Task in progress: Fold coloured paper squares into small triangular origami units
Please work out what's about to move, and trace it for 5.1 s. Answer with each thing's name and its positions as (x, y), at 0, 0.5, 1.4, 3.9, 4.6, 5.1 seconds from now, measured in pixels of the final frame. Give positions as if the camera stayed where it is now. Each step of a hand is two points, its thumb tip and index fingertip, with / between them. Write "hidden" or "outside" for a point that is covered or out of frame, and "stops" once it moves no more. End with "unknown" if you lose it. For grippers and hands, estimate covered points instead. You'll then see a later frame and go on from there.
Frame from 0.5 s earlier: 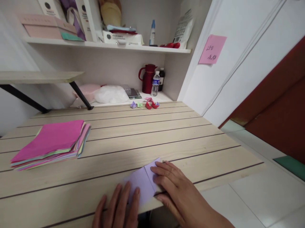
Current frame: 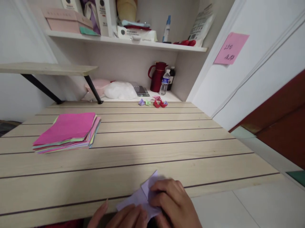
lavender origami paper: (144, 198) (155, 173) (159, 181) (156, 179) (153, 186) (150, 161)
right hand: (155, 208)/(154, 204) (154, 185)/(151, 180) (174, 190)/(168, 185) (169, 172)/(161, 163) outside/(160, 199) (160, 156)/(160, 163)

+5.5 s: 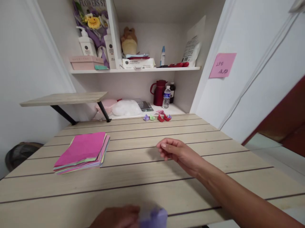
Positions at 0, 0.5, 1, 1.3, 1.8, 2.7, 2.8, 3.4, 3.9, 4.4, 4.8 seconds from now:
lavender origami paper: (156, 162) (153, 144) (150, 145) (149, 145) (147, 146) (147, 146) (147, 146) (147, 146) (147, 146) (147, 147) (150, 148)
right hand: (162, 143)/(159, 148) (156, 136)/(148, 145) (154, 153)/(149, 146) (146, 146)/(151, 148) (153, 135)/(153, 146) (151, 145)/(147, 136) (151, 146)/(147, 137) (151, 146)/(147, 139) (151, 146)/(147, 139) (152, 145)/(147, 139) (152, 144)/(148, 137)

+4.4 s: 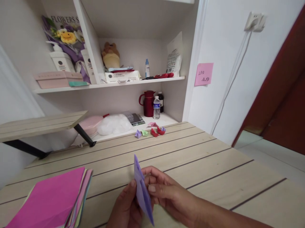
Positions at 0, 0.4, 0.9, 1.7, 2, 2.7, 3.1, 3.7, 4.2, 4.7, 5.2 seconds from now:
lavender origami paper: (142, 190) (146, 192) (147, 189) (150, 188) (155, 194) (151, 201) (153, 207) (157, 204) (159, 206) (161, 208) (164, 219)
left hand: (140, 181)/(146, 190) (142, 181)/(149, 193) (141, 181)/(148, 182) (144, 182)/(143, 191) (147, 183)/(146, 182) (152, 205)/(144, 182) (143, 211)/(148, 194) (150, 206)/(151, 190) (144, 217)/(154, 199) (142, 218)/(152, 203) (148, 223)/(158, 199)
right hand: (148, 191)/(140, 177) (149, 188)/(142, 173) (149, 190)/(143, 173) (149, 191)/(149, 181) (152, 192)/(149, 185) (155, 195)/(155, 194) (161, 202)/(152, 194) (166, 198)/(156, 190) (170, 199)/(157, 198) (176, 193)/(168, 204) (176, 212)/(162, 216)

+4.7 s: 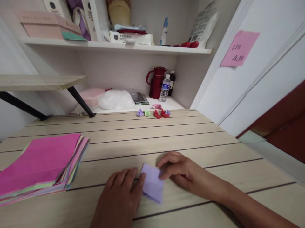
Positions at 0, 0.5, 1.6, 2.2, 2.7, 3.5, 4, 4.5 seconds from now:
lavender origami paper: (152, 182) (153, 193) outside outside outside outside outside outside
left hand: (132, 186)/(144, 176) (137, 195)/(151, 176) outside outside outside outside outside outside
right hand: (171, 173)/(160, 181) (167, 189)/(152, 189) outside outside (159, 222)/(165, 221) outside outside outside

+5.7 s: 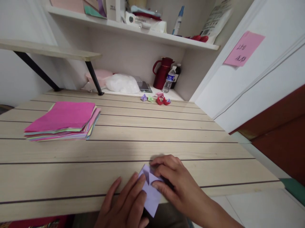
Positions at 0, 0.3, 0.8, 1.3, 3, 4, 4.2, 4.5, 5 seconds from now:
lavender origami paper: (150, 189) (149, 189) (150, 188) (149, 188) (163, 191) (161, 182) (158, 175) (158, 174) (159, 171)
left hand: (144, 211)/(145, 195) (142, 207)/(144, 196) (138, 201)/(149, 186) (142, 203)/(150, 185) (153, 180)/(147, 184) (151, 200)/(153, 181) (150, 196)/(153, 180) (144, 191)/(152, 177) (139, 190)/(153, 175)
right hand: (154, 182)/(155, 181) (153, 176)/(157, 176) (151, 175)/(152, 165) outside/(154, 181) unknown

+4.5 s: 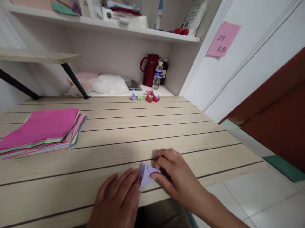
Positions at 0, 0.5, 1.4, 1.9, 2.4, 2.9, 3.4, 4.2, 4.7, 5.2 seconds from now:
lavender origami paper: (148, 175) (149, 172) (148, 170) (149, 171) (147, 174) (145, 196) (146, 160) (136, 115) (141, 118) (141, 117)
left hand: (135, 195)/(142, 179) (130, 195)/(142, 177) (149, 191)/(153, 179) (146, 197)/(155, 181) unknown
right hand: (153, 174)/(157, 173) (154, 173)/(158, 172) (161, 181)/(153, 170) (173, 191)/(163, 176) (161, 196)/(154, 176) (159, 206)/(152, 198) (153, 161)/(155, 169) (140, 109)/(141, 120) (144, 106)/(140, 112) (142, 107)/(141, 115)

